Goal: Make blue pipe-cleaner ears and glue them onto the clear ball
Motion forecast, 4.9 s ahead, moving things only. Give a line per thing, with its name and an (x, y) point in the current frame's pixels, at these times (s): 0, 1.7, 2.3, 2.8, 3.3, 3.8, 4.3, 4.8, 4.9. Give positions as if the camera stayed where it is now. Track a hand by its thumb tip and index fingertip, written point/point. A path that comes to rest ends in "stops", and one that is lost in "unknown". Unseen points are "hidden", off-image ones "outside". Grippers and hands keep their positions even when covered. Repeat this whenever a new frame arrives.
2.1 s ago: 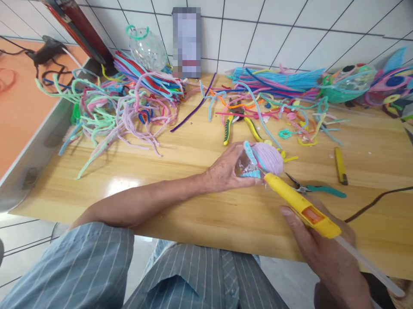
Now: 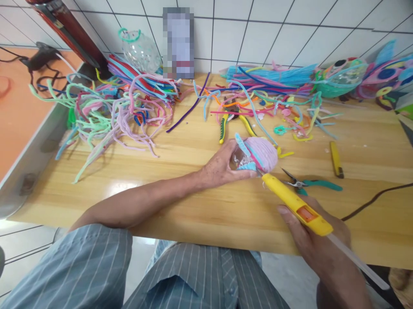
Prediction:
yellow hot glue gun: (297, 205) hidden (363, 162) stops
clear ball with pipe-cleaner trim: (254, 157) (253, 152) (252, 150) (254, 148) (257, 148) (252, 151) (252, 151) (257, 148) (257, 147)
blue pipe-cleaner ear: (248, 167) (257, 163) (255, 163) (255, 160) (296, 155) (284, 226) (272, 216) (289, 137) (288, 138)
left hand: (258, 177)/(249, 142) (250, 165)/(238, 142) (250, 165)/(239, 140) (249, 165)/(241, 144) (249, 158)/(238, 160) (290, 270)/(256, 224) (274, 231)/(263, 211) (245, 154)/(233, 148) (247, 158)/(233, 136)

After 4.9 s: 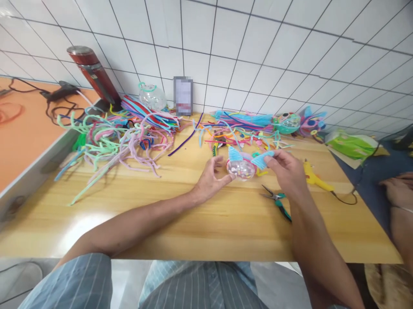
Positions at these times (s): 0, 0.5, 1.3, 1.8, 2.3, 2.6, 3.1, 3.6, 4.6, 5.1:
left hand: (235, 175)/(223, 159) (249, 175)/(240, 156) (250, 171)/(243, 156) stops
right hand: (261, 157)/(263, 159) (256, 159)/(256, 159) (256, 157)/(256, 162) (268, 154)/(260, 158) (258, 159)/(261, 163) (257, 160)/(261, 164) (254, 160)/(258, 163) (255, 160)/(257, 163) (270, 154)/(260, 151) (260, 155)/(259, 148)

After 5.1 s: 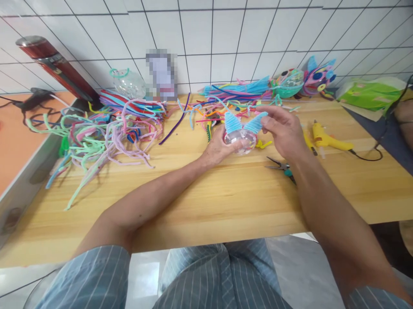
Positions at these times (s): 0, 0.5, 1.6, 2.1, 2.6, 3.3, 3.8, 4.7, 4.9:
blue pipe-cleaner ear: (255, 124) (258, 126) (267, 123) (265, 122) (259, 123) stops
right hand: (258, 118)/(256, 112) (258, 122)/(256, 124) (267, 121)/(277, 117) (268, 124)/(268, 120) (257, 124)/(265, 127) (256, 127)/(262, 130) (256, 128)/(260, 131) (257, 122)/(264, 132) (259, 122)/(263, 132)

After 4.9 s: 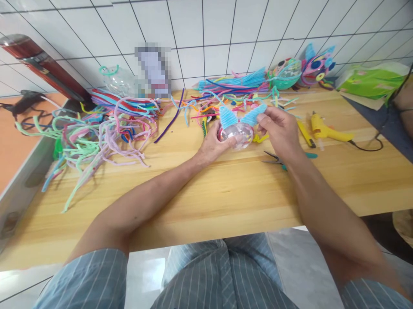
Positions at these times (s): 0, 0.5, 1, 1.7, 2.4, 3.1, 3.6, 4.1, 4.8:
blue pipe-cleaner ear: (253, 116) (256, 115) (255, 116) (255, 116) (255, 120) (255, 118) (273, 117) (276, 105) (255, 119)
right hand: (254, 115)/(259, 125) (259, 114)/(256, 123) (267, 110)/(260, 124) (274, 111)/(263, 111) (257, 115)/(254, 113) (253, 118)/(257, 122) (272, 113)/(275, 107) (268, 111)/(280, 111) (254, 122)/(259, 123)

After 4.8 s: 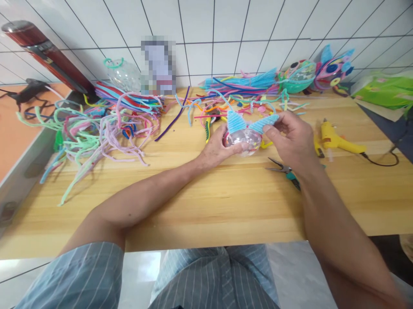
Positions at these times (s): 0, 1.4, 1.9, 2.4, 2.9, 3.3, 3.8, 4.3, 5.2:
blue pipe-cleaner ear: (262, 124) hidden (259, 121) (258, 120) (258, 119) (258, 119) (259, 120) (263, 119) (262, 107)
left hand: (251, 145)/(239, 128) (251, 146)/(239, 127) (250, 146)/(239, 126) (249, 147)/(239, 126) (249, 148)/(238, 127) (248, 148)/(237, 128) (249, 149)/(239, 126) (243, 143)/(232, 121) (280, 112)/(249, 126)

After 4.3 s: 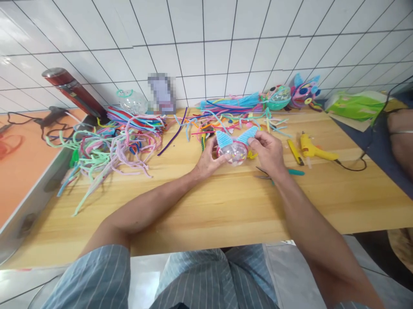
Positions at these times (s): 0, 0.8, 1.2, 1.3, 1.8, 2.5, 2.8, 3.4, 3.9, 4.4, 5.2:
yellow hot glue gun: (312, 149) (312, 149) (307, 143) (312, 133) (313, 71) (316, 80) (314, 83) (319, 83) (318, 83) (318, 86) (313, 88)
blue pipe-cleaner ear: (247, 136) (236, 132) (244, 102) (240, 89) (226, 75) (232, 81) (234, 81) (235, 81) (234, 82) (234, 81) (230, 77)
left hand: (231, 155)/(223, 137) (245, 137)/(230, 144) (252, 108)/(233, 116) (248, 90)/(231, 103) (231, 64)/(215, 92) (236, 82)/(231, 88) (239, 80)/(230, 92) (240, 76)/(237, 89) (238, 74)/(237, 89) (236, 73)/(235, 90) (232, 66)/(231, 88)
right hand: (248, 140)/(252, 144) (309, 145)/(305, 139) (310, 149)/(309, 143) (311, 142)/(308, 137) (282, 97)/(278, 90) (284, 106)/(278, 110) (280, 108)/(277, 113) (283, 108)/(282, 111) (282, 106)/(283, 116) (280, 109)/(280, 116) (279, 111)/(279, 119)

